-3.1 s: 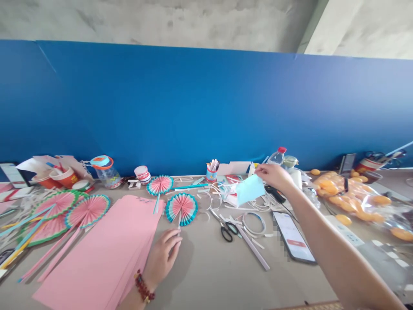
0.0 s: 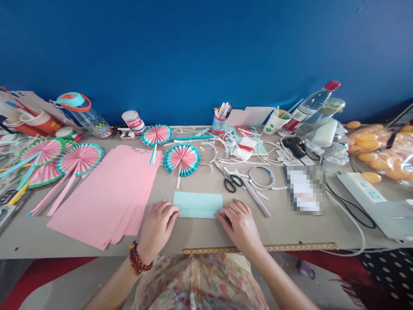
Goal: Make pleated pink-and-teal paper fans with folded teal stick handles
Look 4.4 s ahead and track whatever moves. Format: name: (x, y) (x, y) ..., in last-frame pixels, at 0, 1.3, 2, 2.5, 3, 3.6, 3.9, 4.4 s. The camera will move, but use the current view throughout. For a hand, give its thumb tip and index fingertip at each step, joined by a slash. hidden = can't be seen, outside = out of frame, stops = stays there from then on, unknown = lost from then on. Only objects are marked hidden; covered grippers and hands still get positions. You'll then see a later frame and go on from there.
left hand: (176, 212)/(178, 215) (177, 212)/(176, 205) (177, 211)/(176, 204) (177, 211)/(176, 202) (174, 211)/(176, 212) (180, 215)/(178, 217) (181, 212)/(176, 215) (180, 212)/(175, 215)

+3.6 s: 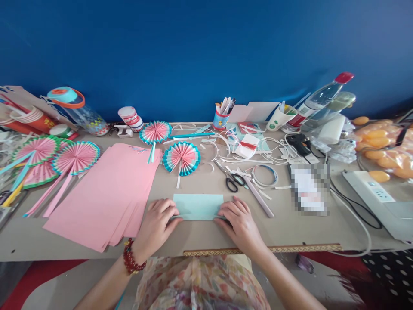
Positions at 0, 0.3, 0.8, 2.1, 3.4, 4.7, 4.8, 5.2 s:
left hand: (180, 216)/(178, 217) (181, 213)/(176, 216) (181, 213)/(175, 216) (175, 213)/(187, 208) (182, 224)/(190, 214) (173, 247)/(175, 217) (173, 241)/(175, 215) (189, 255)/(193, 218)
right hand: (218, 216)/(219, 218) (218, 214)/(220, 216) (219, 211)/(224, 215) (221, 212)/(219, 208) (225, 211)/(219, 207) (233, 233)/(223, 215) (233, 233)/(224, 216) (241, 228)/(232, 213)

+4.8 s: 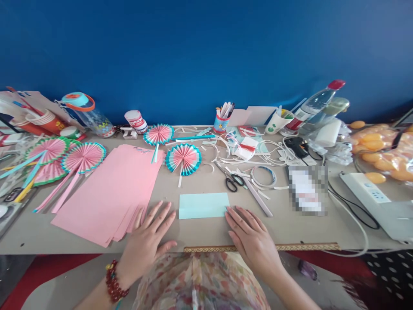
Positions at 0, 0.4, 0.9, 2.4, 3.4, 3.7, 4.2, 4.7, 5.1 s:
left hand: (176, 238)/(178, 213) (190, 251)/(195, 216) (185, 226)/(191, 211) (186, 216)/(191, 213) (187, 216)/(192, 212) (188, 218)/(192, 212) (185, 214)/(189, 202) (184, 215)/(189, 211) (189, 204)/(194, 189)
right hand: (234, 232)/(225, 215) (241, 227)/(232, 212) (226, 219)/(221, 211) (225, 218)/(220, 213) (225, 216)/(220, 213) (224, 218)/(219, 212) (224, 215)/(220, 218) (223, 213)/(219, 205) (221, 211)/(219, 202)

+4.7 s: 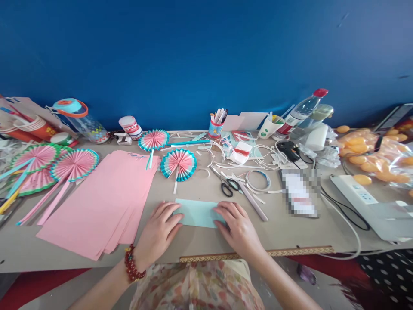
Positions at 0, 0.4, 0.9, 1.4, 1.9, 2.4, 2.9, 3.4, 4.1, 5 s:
light teal paper sheet: (199, 214) (202, 212) (201, 220) (206, 209) (203, 215) (197, 217) stops
left hand: (179, 221)/(184, 218) (184, 210)/(189, 195) (187, 208)/(187, 205) (194, 219)/(193, 214) (192, 232)/(195, 235) (181, 226)/(180, 230) (179, 223)/(179, 222) (179, 223)/(178, 221) (178, 226)/(177, 225) (186, 225)/(187, 220)
right hand: (218, 218)/(214, 210) (216, 216)/(214, 207) (217, 209)/(217, 212) (218, 218)/(220, 219) (218, 227)/(213, 222) (216, 220)/(217, 223) (216, 215)/(219, 218) (217, 215)/(219, 219) (218, 217)/(219, 220) (202, 211)/(207, 210)

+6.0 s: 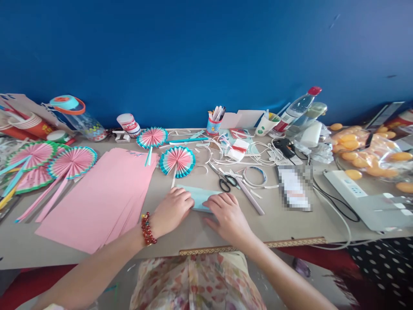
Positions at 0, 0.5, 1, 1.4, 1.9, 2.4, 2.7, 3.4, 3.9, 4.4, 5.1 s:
light teal paper sheet: (200, 199) (201, 205) (201, 206) (200, 205) (199, 204) (198, 205) (199, 205) (199, 205) (202, 204) (201, 205) (201, 215)
left hand: (190, 207)/(190, 211) (192, 213)/(189, 215) (192, 212)/(187, 214) (192, 212)/(187, 213) (183, 211)/(182, 198) (181, 210)/(177, 196) (180, 212)/(184, 207) (193, 234)/(198, 216) (194, 236)/(198, 216) (192, 239)/(194, 216) (177, 236)/(180, 215)
right hand: (206, 217)/(205, 208) (205, 215)/(208, 216) (207, 215)/(210, 216) (209, 215)/(213, 215) (209, 214)/(213, 215) (209, 215)/(213, 215) (209, 215)/(213, 215) (211, 214)/(215, 214) (226, 218)/(223, 210) (222, 231)/(216, 213) (232, 228)/(228, 210)

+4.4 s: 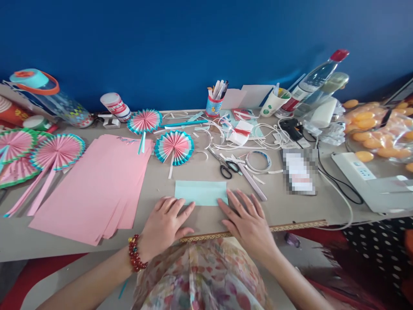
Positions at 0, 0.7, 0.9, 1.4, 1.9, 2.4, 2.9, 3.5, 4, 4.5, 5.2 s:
light teal paper sheet: (201, 193) (201, 203) (201, 216) (191, 211) (192, 203) (188, 201) stops
left hand: (191, 226)/(194, 204) (176, 224)/(178, 203) (177, 215)/(182, 196) (192, 193)/(201, 182) (180, 212)/(180, 216) (174, 205)/(171, 203) (169, 204)/(164, 191) (166, 204)/(162, 191) (167, 203)/(164, 192) (166, 204)/(169, 192) (153, 215)/(176, 208)
right hand: (222, 218)/(216, 201) (233, 215)/(228, 197) (219, 204)/(213, 184) (211, 206)/(204, 206) (204, 209)/(204, 210) (208, 201)/(210, 207) stops

